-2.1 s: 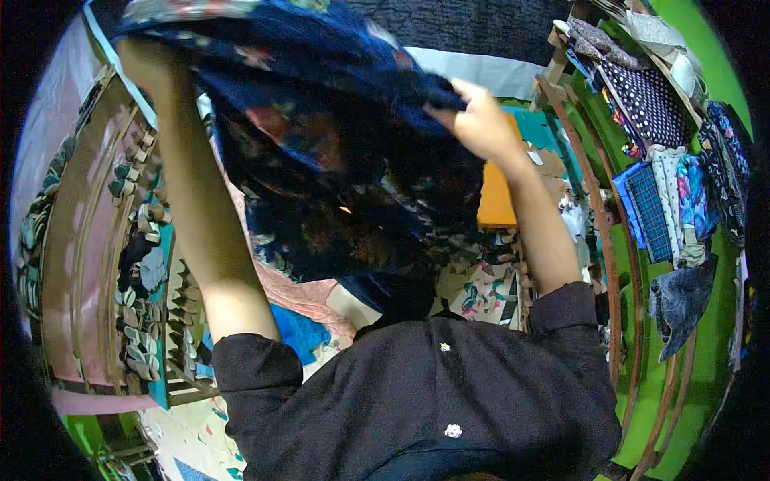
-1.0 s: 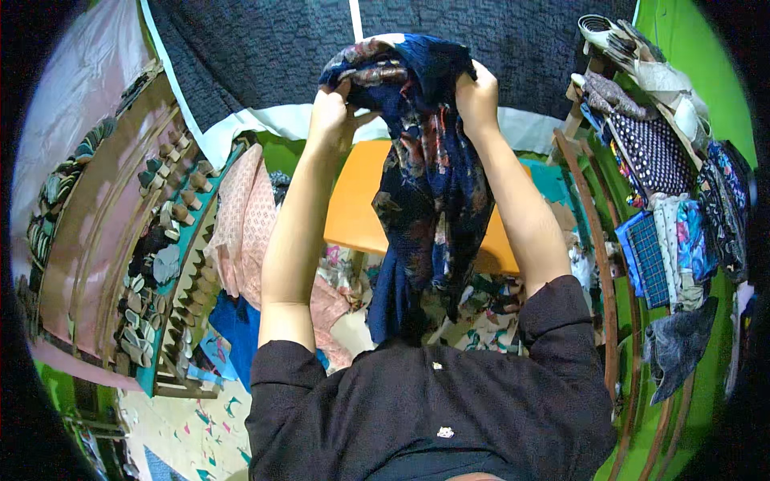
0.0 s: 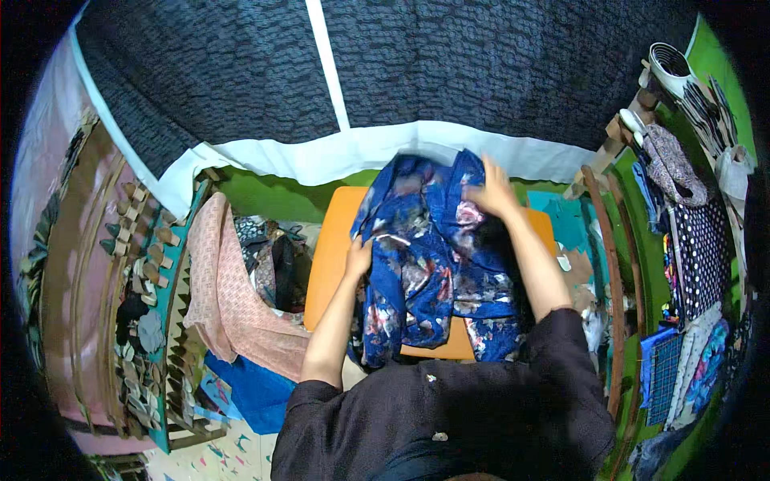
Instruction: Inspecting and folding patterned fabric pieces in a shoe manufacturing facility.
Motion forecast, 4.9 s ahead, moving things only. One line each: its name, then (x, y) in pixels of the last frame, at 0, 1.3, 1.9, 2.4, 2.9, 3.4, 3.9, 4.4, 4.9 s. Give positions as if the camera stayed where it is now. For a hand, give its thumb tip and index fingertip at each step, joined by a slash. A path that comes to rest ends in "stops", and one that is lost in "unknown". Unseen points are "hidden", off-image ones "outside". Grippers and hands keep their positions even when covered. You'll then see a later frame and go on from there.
blue floral fabric: (436, 259) (415, 263) (445, 288) (438, 251) (429, 248) (428, 253) (431, 261) (425, 265) (435, 267)
left hand: (370, 240)/(370, 235) (391, 223)/(410, 226) (329, 235)/(338, 239) (372, 275)/(363, 259) (355, 274)/(373, 267) (361, 292)/(364, 290) (365, 304)/(363, 302) (359, 311)/(363, 312) (390, 302)/(390, 314)
right hand: (469, 199)/(489, 155) (406, 302)/(397, 297) (538, 325)/(530, 299) (456, 278)/(458, 268) (420, 288)/(432, 279) (404, 286)/(401, 279) (446, 294)/(455, 291) (420, 288)/(426, 279) (402, 336)/(392, 320)

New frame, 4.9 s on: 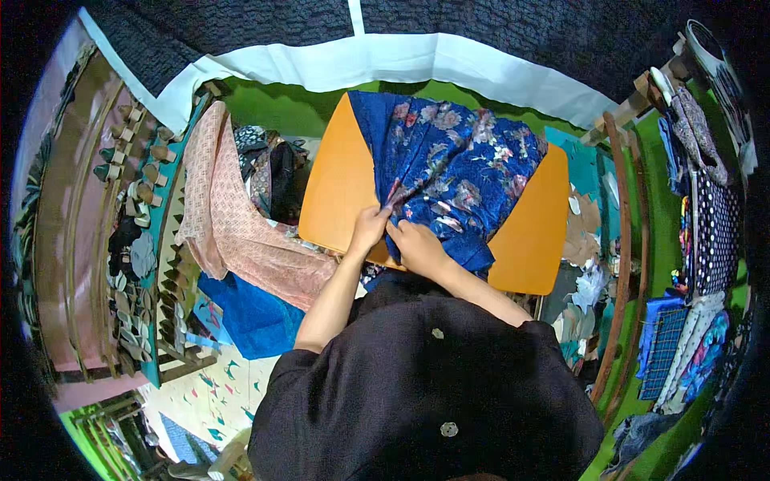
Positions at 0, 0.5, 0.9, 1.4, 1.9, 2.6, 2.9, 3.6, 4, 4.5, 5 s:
blue floral fabric: (445, 174) (460, 183) (462, 178) (458, 191) (432, 170) (510, 191) (505, 159) (447, 176) (549, 94) (431, 170) (429, 175)
left hand: (393, 207)/(392, 222) (420, 133)/(423, 147) (420, 83)/(428, 95) (401, 35)/(411, 50) outside (321, 33)/(329, 34) (296, 22)/(316, 23) (379, 47)/(383, 52) outside (318, 100)/(324, 101) (388, 171)/(391, 165)
right hand: (403, 246)/(394, 226) (456, 241)/(460, 230) (456, 256)/(462, 236) (456, 272)/(439, 279) (395, 314)/(425, 282) (607, 260)/(616, 238) (573, 253)/(587, 226) (440, 283)/(465, 268) (668, 243)/(689, 230) (476, 245)/(487, 229) (464, 246)/(491, 225)

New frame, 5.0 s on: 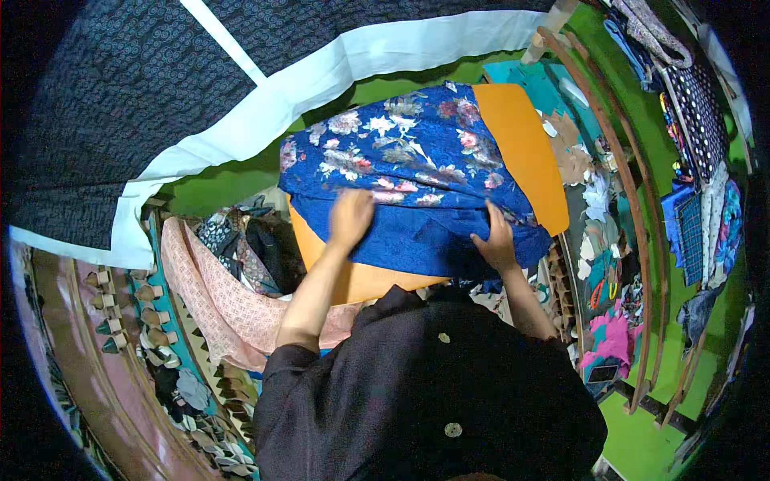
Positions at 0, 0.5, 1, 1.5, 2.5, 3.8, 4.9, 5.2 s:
blue floral fabric: (409, 186) (434, 186) (450, 199) (438, 199) (506, 198) (470, 149) (446, 192) (449, 196)
left hand: (369, 203)/(368, 197) (427, 200)/(429, 191) (441, 160)/(445, 141) (422, 115)/(440, 97) (395, 116)/(393, 105) (407, 170)/(405, 155) (440, 200)/(438, 196) (488, 184)/(486, 193)
right hand: (476, 233)/(491, 202) (485, 242)/(490, 225) (516, 219)/(507, 223) (494, 251)/(493, 245) (600, 250)/(617, 235) (561, 171)/(568, 167) (534, 222)/(535, 221) (559, 245)/(554, 241)

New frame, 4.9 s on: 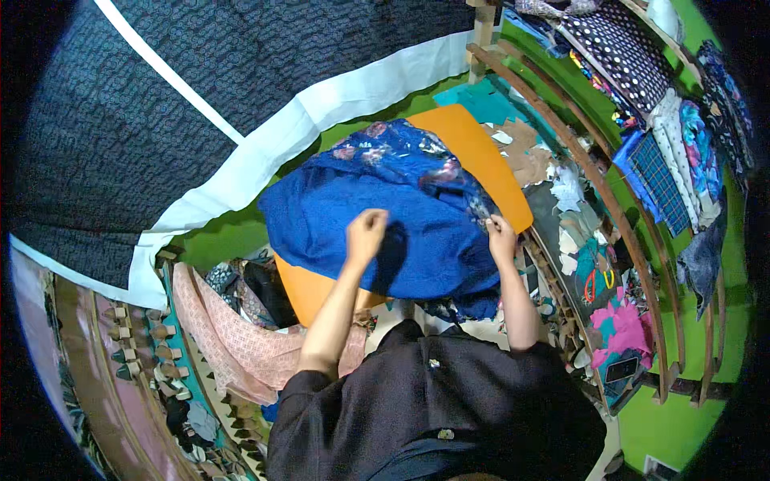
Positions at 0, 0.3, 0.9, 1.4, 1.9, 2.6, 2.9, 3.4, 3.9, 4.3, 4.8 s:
blue floral fabric: (391, 210) (395, 214) (423, 230) (465, 219) (460, 237) (479, 245) (450, 227) (401, 207) (395, 208) (386, 224) (387, 232)
left hand: (381, 216)/(382, 215) (431, 197)/(437, 208) (362, 129)/(394, 129) (308, 143)/(335, 140) (292, 145)/(300, 149) (344, 159)/(363, 160) (361, 207)/(364, 214) (298, 203)/(315, 201) (317, 209)/(328, 207) (281, 262)/(289, 264) (447, 292)/(457, 259)
right hand: (487, 224)/(489, 223) (512, 237)/(507, 235) (509, 261)/(517, 248) (594, 248)/(595, 237) (574, 254)/(579, 250) (616, 266)/(623, 258) (575, 287)/(582, 272) (528, 285)/(528, 275) (497, 280)/(496, 272) (517, 279)/(514, 273) (490, 295)/(496, 279)

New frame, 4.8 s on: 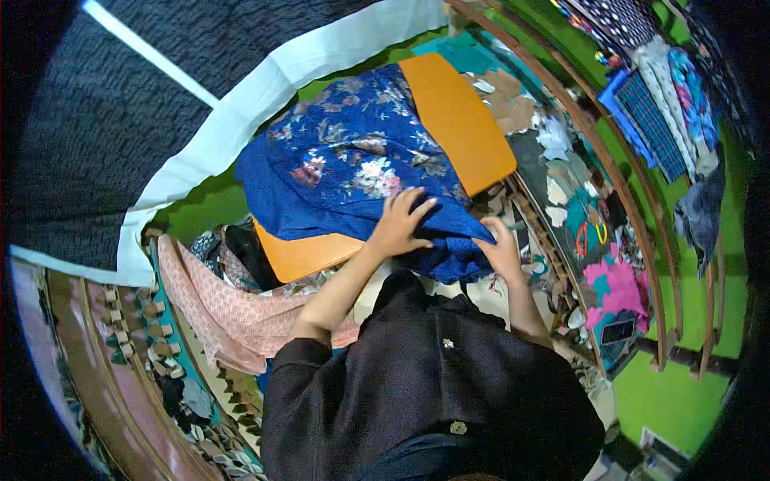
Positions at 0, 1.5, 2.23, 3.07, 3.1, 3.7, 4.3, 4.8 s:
blue floral fabric: (361, 174) (375, 176) (421, 183) (475, 155) (473, 155) (373, 173) (354, 163) (334, 170)
left hand: (428, 237)/(436, 200) (250, 119)/(254, 103) (268, 117)/(281, 112) (335, 63)/(341, 48) (337, 48)/(342, 34) (286, 136)/(284, 124) (309, 184)/(311, 187) (302, 227)/(308, 229)
right hand: (473, 240)/(480, 224) (458, 288)/(461, 277) (574, 193)/(579, 171) (638, 198)/(646, 183) (645, 201)/(656, 183) (508, 251)/(517, 235) (441, 254)/(448, 238) (431, 238)/(441, 211)

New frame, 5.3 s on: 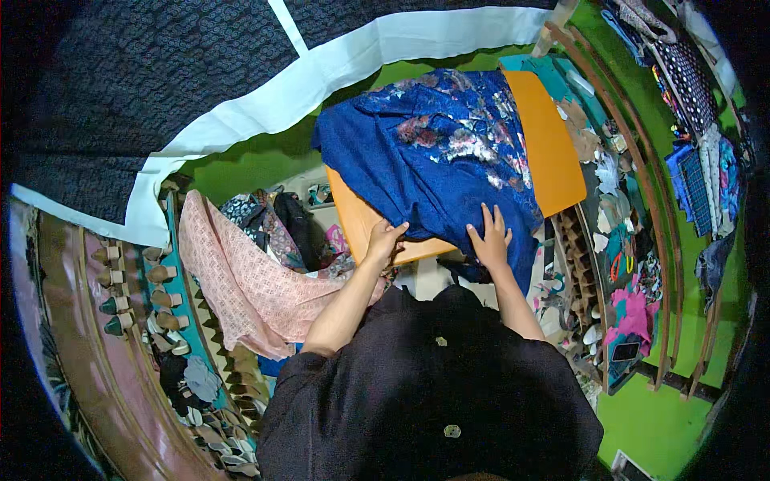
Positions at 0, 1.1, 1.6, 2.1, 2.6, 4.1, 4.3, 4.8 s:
blue floral fabric: (433, 162) (454, 146) (460, 149) (471, 153) (461, 157) (496, 161) (487, 164) (462, 185)
left hand: (407, 225)/(403, 226) (416, 206)/(423, 206) (424, 207)/(430, 212) (495, 224)/(498, 222) (466, 242)/(474, 244) (507, 215)/(510, 224) (480, 218)/(484, 222) (405, 251)/(386, 238)
right hand: (469, 229)/(486, 205) (503, 145)/(512, 123) (496, 214)/(492, 201) (508, 223)/(499, 214) (509, 208)/(504, 189) (584, 214)/(592, 203) (544, 237)/(545, 233) (487, 302)/(498, 267)

